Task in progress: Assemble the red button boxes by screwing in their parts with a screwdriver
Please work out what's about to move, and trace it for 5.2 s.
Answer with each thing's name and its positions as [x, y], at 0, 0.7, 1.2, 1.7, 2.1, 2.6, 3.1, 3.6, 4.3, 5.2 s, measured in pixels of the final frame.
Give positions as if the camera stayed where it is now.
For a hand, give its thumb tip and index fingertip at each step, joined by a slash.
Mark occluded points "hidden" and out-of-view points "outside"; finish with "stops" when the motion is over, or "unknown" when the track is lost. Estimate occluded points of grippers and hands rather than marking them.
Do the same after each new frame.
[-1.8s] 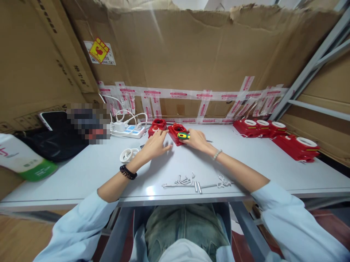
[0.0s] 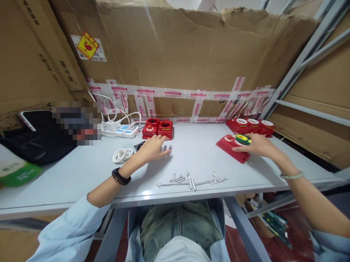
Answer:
green and yellow screwdriver: [242, 139] [196, 128] [192, 140] [187, 152] [213, 155] [219, 167] [199, 123] [194, 123] [189, 125] [187, 125]
red button box with white ring: [234, 148] [175, 151] [168, 138] [164, 134] [164, 137] [174, 148] [175, 152] stops
thin white cable tie: hidden hidden [174, 158] [178, 159] [204, 162] [206, 178] stops
left hand: [169, 150]/[167, 142] [175, 163]/[179, 140] [168, 148]/[168, 129] [165, 145]/[164, 126] [166, 146]/[165, 129] [174, 160]/[175, 142] [177, 164]/[180, 144] stops
right hand: [233, 146]/[242, 139] [187, 132]/[197, 135] [187, 149]/[189, 147] [190, 158]/[193, 156] [218, 160]/[218, 159] [224, 173]/[223, 171] [190, 120]/[196, 122] [189, 117]/[194, 112] [182, 114]/[190, 114] [181, 121]/[184, 118]

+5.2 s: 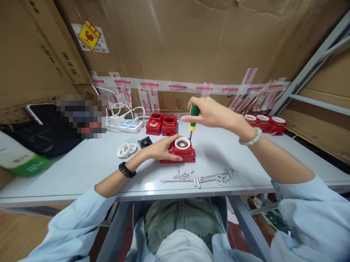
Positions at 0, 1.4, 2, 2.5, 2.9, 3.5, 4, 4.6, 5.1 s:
green and yellow screwdriver: [193, 121] [197, 121] [197, 119] [197, 120] [196, 121] [196, 118] [198, 118] [199, 116] [195, 134]
right hand: [187, 116]/[190, 113] [196, 118]/[192, 107] [193, 116]/[194, 108] [195, 117]/[193, 101] [194, 120]/[192, 103] [190, 117]/[199, 112] [189, 122]/[199, 115] [192, 120]/[199, 106] [191, 142]/[191, 142]

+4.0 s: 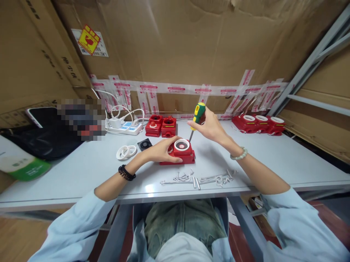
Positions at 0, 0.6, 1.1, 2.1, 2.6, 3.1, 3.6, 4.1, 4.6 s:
green and yellow screwdriver: [196, 119] [197, 118] [194, 135] [195, 135] [196, 133] [200, 129] [199, 131] [210, 123] [199, 121]
left hand: [183, 162]/[185, 143] [183, 162]/[184, 143] [183, 162]/[185, 144] [183, 162]/[185, 143] [183, 163]/[185, 142] [189, 144]/[186, 145] [190, 143]/[188, 143] [188, 151]/[185, 136] [184, 160]/[184, 141]
right hand: [188, 124]/[197, 117] [190, 122]/[197, 107] [190, 144]/[190, 143] [191, 141]/[195, 141] [192, 141]/[194, 140] [196, 135]/[199, 135] [195, 140]/[197, 138] [199, 112]/[204, 119] [193, 111]/[202, 121]

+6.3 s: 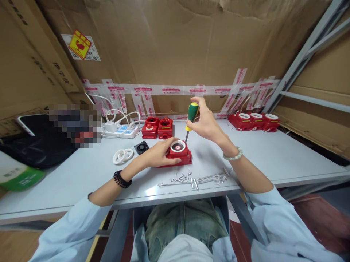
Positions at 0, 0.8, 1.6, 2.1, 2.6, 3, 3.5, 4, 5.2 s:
green and yellow screwdriver: [191, 119] [191, 119] [193, 124] [197, 122] [192, 127] [193, 130] stops
left hand: [181, 160]/[181, 142] [181, 160]/[181, 142] [186, 157]/[183, 155] [187, 177]/[183, 172] [182, 161]/[183, 141] stops
right hand: [188, 122]/[189, 102] [186, 122]/[191, 104] [187, 124]/[193, 107] [190, 123]/[197, 107] [187, 130]/[191, 115] [182, 130]/[188, 117] [188, 130]/[187, 123] [189, 134]/[184, 118] [182, 128]/[184, 117]

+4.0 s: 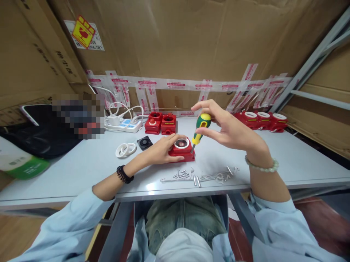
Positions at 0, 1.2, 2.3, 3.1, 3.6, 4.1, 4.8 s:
green and yellow screwdriver: [200, 130] [199, 128] [197, 127] [197, 125] stops
left hand: [184, 158]/[188, 139] [185, 159]/[188, 139] [196, 146]/[197, 145] [201, 148]/[193, 143] [201, 148]/[194, 142] [199, 147]/[197, 146] [198, 145]/[193, 143]
right hand: [196, 131]/[192, 114] [189, 124]/[190, 112] [193, 127]/[188, 111] [188, 125]/[191, 114] [188, 125]/[191, 118] [190, 124]/[194, 119] [190, 126]/[194, 122]

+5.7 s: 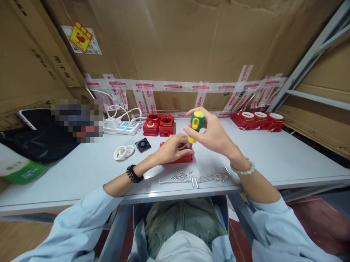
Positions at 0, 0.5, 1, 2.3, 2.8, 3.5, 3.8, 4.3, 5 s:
green and yellow screwdriver: [195, 128] [192, 125] [194, 124] [203, 115] [186, 121] [184, 122] [180, 122] stops
red button box with white ring: [177, 154] [177, 154] [177, 154] [176, 152] [192, 152] stops
left hand: [195, 152]/[188, 152] [196, 148]/[189, 148] [189, 151]/[186, 153] [165, 162]/[166, 140] [189, 166]/[182, 144] [189, 165]/[181, 148] stops
right hand: [185, 129]/[187, 119] [181, 127]/[193, 122] [185, 122]/[195, 121] [196, 107]/[205, 102] [179, 118]/[186, 109] [175, 118]/[183, 110] [169, 115]/[182, 110] [168, 105]/[179, 110] [167, 112]/[177, 112]

